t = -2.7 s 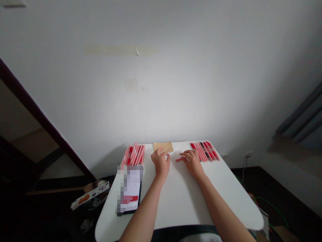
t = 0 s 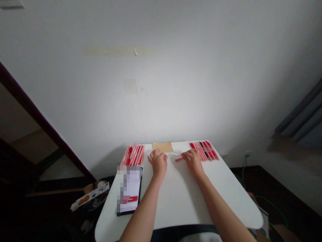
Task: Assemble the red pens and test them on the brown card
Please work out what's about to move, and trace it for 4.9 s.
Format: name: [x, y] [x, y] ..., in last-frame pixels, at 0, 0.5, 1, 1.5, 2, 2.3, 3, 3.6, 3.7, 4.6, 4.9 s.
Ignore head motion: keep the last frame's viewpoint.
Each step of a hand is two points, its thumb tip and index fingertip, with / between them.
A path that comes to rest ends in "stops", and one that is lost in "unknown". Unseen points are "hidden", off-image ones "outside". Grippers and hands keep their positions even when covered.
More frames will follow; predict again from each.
pink pen tip section: hidden hidden hidden hidden hidden hidden hidden [162, 156] [163, 154] [169, 154] [169, 155]

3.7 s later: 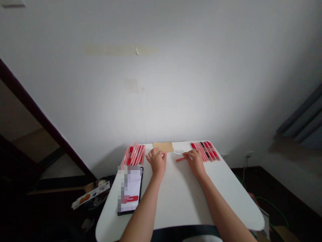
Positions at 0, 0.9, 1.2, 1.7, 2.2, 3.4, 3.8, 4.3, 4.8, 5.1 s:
red pen barrel: [180, 159] [180, 159] [180, 159] [180, 159] [180, 159] [180, 159] [180, 159] [181, 158] [184, 153] [186, 152]
pink pen tip section: [164, 154] [169, 154] [170, 155] [173, 158] [173, 158] [171, 156] [170, 155] stops
left hand: [166, 154]/[164, 155] [170, 155]/[169, 155] [171, 156]/[170, 156] [175, 158]/[174, 158] [174, 157]/[173, 158] [173, 155]/[171, 155] [170, 155]/[170, 154] stops

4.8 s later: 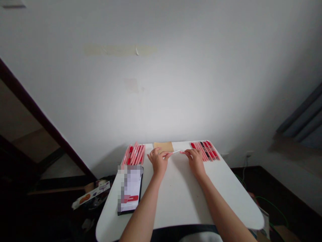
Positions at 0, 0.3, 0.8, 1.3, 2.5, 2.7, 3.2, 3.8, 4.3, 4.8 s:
red pen barrel: [184, 153] [186, 152] [183, 153] [178, 156] stops

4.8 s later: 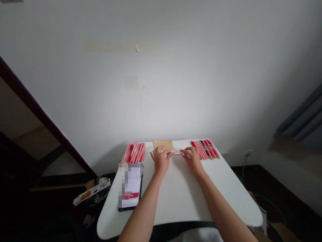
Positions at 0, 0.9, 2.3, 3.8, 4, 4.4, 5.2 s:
red pen barrel: [179, 153] [178, 154] [179, 153] [180, 153] [180, 152] [184, 151] [193, 155]
pink pen tip section: [171, 154] [171, 155] [171, 154] [170, 154] [171, 154] [176, 158] [184, 161]
left hand: [172, 153]/[171, 153] [172, 154]/[171, 153] [172, 155]/[171, 154] [171, 154]/[171, 152] [173, 156]/[172, 153] [177, 158]/[176, 156] [176, 160]/[176, 156]
right hand: [183, 154]/[180, 151] [182, 154]/[181, 153] [184, 152]/[183, 153] [184, 152]/[186, 152] [185, 151]/[185, 152] [191, 147]/[189, 146] [204, 145]/[197, 150]

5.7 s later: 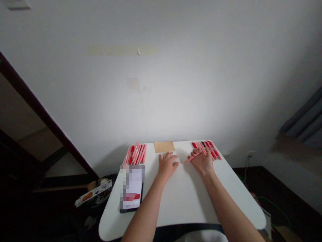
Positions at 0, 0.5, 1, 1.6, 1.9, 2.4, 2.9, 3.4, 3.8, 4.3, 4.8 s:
red pen barrel: [195, 156] [194, 157] [194, 156] [194, 156] [194, 156] [194, 155] [190, 148] [192, 150] [193, 151] [192, 152] [191, 155]
pink pen tip section: [187, 161] [186, 163] [186, 162] [186, 162] [188, 161] [189, 161] [182, 148] [184, 146] [184, 148] [183, 150] [182, 154]
brown card: [165, 147] [165, 147] [165, 147] [165, 147] [165, 147] [165, 146] [172, 149] [177, 151] [179, 154] stops
left hand: [178, 163]/[178, 157] [178, 163]/[178, 158] [178, 163]/[178, 158] [177, 162]/[177, 158] [169, 158]/[167, 152] [169, 157]/[166, 152] [172, 159]/[172, 154] [171, 159]/[173, 155] [173, 160]/[175, 157] stops
right hand: [206, 147]/[200, 153] [205, 147]/[200, 154] [205, 148]/[201, 154] [205, 148]/[200, 150] [200, 149]/[196, 147] [199, 147]/[196, 147] [195, 148]/[194, 149] [190, 150]/[187, 149] [189, 151]/[186, 149] [187, 152]/[186, 151] [183, 155]/[182, 154]

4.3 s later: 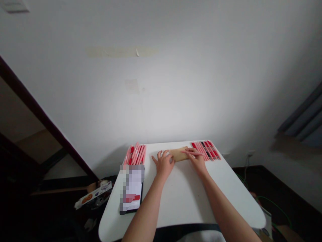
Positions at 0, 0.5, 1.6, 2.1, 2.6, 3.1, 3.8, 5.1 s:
red pen barrel: [191, 153] [190, 155] [187, 155] [188, 154] [189, 154] [190, 154] [195, 150] [198, 153]
pink pen tip section: [183, 151] [182, 154] [180, 160] [181, 159] [182, 158] [183, 158] [187, 151] [190, 159]
right hand: [187, 152]/[186, 151] [183, 155]/[182, 155] [181, 159]/[180, 160] [181, 159]/[181, 160] [182, 158]/[182, 159] [183, 158]/[183, 159] [190, 150]/[185, 153] [209, 146]/[199, 155]

